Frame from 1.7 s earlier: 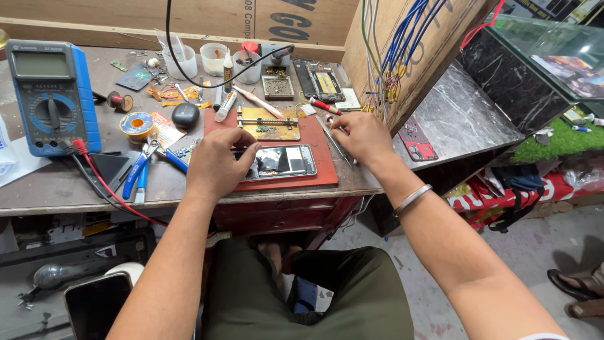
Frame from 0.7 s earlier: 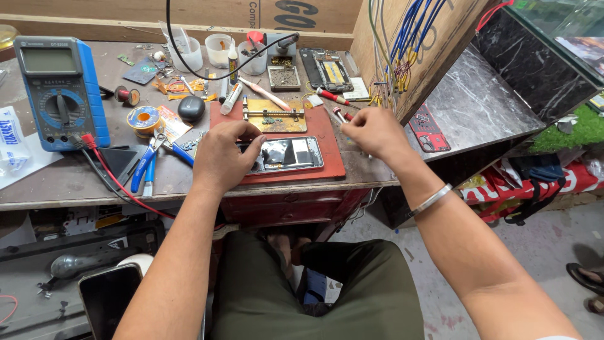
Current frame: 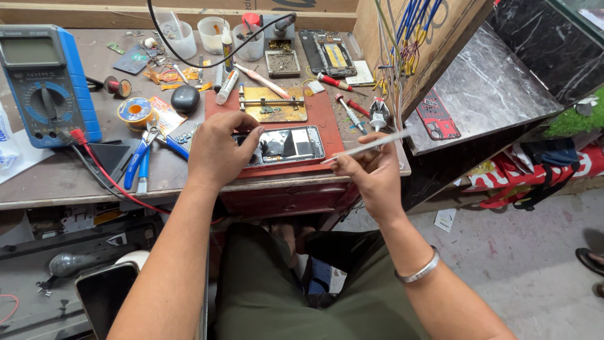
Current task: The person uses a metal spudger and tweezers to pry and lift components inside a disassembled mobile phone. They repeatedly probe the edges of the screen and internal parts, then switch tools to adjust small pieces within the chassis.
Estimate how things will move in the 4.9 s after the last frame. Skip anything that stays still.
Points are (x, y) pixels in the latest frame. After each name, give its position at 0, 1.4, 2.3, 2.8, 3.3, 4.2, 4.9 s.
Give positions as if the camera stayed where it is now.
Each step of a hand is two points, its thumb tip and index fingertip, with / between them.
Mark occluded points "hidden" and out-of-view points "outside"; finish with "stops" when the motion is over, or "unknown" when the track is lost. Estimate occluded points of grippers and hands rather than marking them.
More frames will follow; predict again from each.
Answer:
flat metal spudger: (368, 145) (362, 173) (343, 196) (356, 188) (356, 180) (341, 188) (336, 194)
right hand: (344, 159)/(362, 140) (330, 165)/(330, 158) (320, 174)/(325, 171) (327, 172)/(331, 165) (326, 168)/(330, 160) (319, 172)/(321, 164) (315, 172)/(318, 167)

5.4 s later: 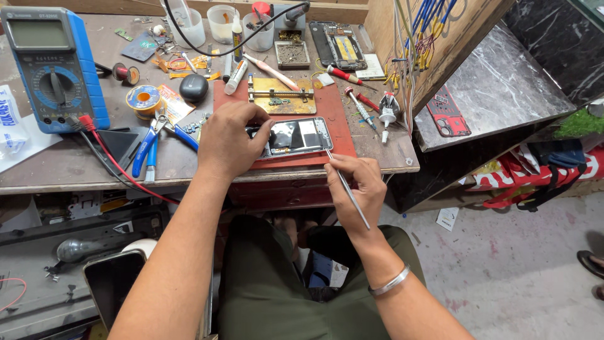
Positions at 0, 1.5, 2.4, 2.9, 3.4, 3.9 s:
flat metal spudger: (349, 192) (358, 178) (342, 191) (356, 187) (355, 180) (346, 191)

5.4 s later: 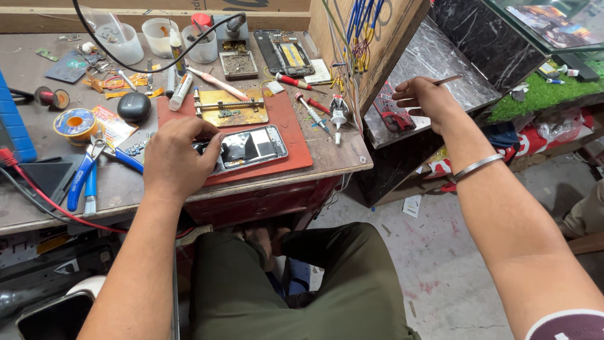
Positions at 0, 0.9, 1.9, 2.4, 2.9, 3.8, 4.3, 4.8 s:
flat metal spudger: (432, 85) (346, 167) (322, 169) (316, 189) (325, 182) (327, 186) (428, 114) (427, 91)
left hand: (220, 137)/(212, 136) (254, 168)/(237, 138) (248, 166)/(232, 142) (254, 167)/(232, 149) (251, 166)/(231, 148) (253, 167)/(231, 149) (250, 172)/(225, 153) (245, 172)/(222, 153)
right hand: (409, 79)/(395, 87) (319, 159)/(315, 151) (297, 161)/(298, 153) (297, 166)/(298, 160) (300, 162)/(303, 158) (305, 166)/(308, 160) (397, 102)/(401, 99) (393, 84)/(389, 87)

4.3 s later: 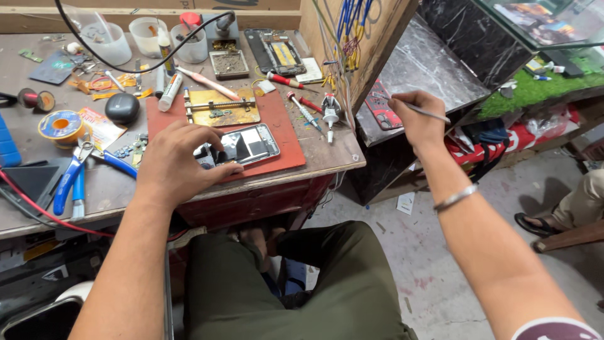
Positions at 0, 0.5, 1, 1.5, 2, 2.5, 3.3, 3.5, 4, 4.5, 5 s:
disassembled phone chassis: (236, 148) (232, 149) (236, 150) (238, 157) (226, 147) (217, 149) stops
flat metal spudger: (419, 110) (418, 86) (404, 141) (377, 170) (323, 157) (311, 154) (309, 170) (301, 188) (310, 177) (307, 163) (299, 189)
left hand: (240, 170)/(215, 151) (236, 170)/(211, 152) (235, 173)/(214, 143) (229, 182)/(227, 143) (267, 174)/(254, 145) (260, 176)/(251, 153) (262, 177)/(252, 159) stops
right hand: (389, 98)/(393, 95) (384, 80)/(380, 83) (392, 135)/(391, 125) (347, 170)/(350, 159) (291, 157)/(291, 152) (281, 159)/(279, 151) (276, 165)/(277, 156) (274, 171)/(276, 165) (279, 166)/(284, 161) (274, 163)/(277, 159) (270, 173)/(273, 166)

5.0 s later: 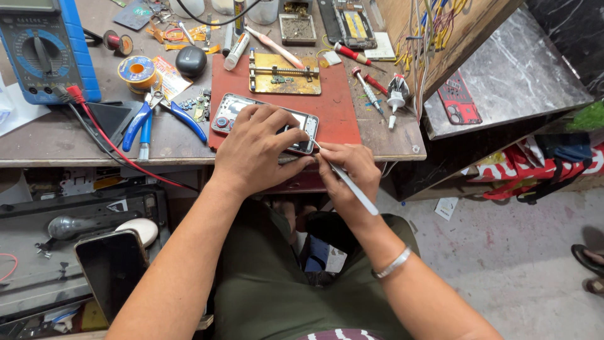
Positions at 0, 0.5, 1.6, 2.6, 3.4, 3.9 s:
flat metal spudger: (346, 178) (340, 185) (358, 163) (401, 146) (537, 71) (601, 165)
right hand: (318, 156)/(323, 149) (315, 158)/(322, 155) (324, 145)/(329, 140) (366, 131)/(370, 130) (492, 56)/(497, 50) outside/(601, 117)

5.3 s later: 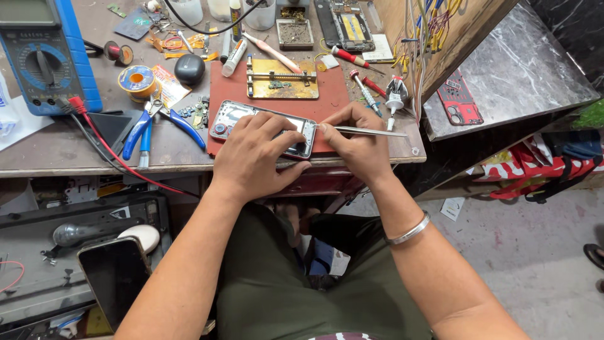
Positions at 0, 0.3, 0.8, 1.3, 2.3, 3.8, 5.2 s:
flat metal spudger: (362, 130) (357, 133) (356, 127) (354, 115) (337, 169) (346, 150) (352, 123)
left hand: (305, 166)/(300, 138) (304, 168)/(298, 142) (300, 168)/(293, 144) (300, 168)/(293, 141) (299, 167)/(293, 142) (299, 167)/(287, 147) (299, 166)/(287, 146)
right hand: (322, 125)/(329, 125) (319, 129)/(326, 128) (314, 130)/(322, 128) (313, 128)/(321, 124) (305, 150)/(313, 140) (318, 148)/(319, 140) (325, 134)/(321, 128)

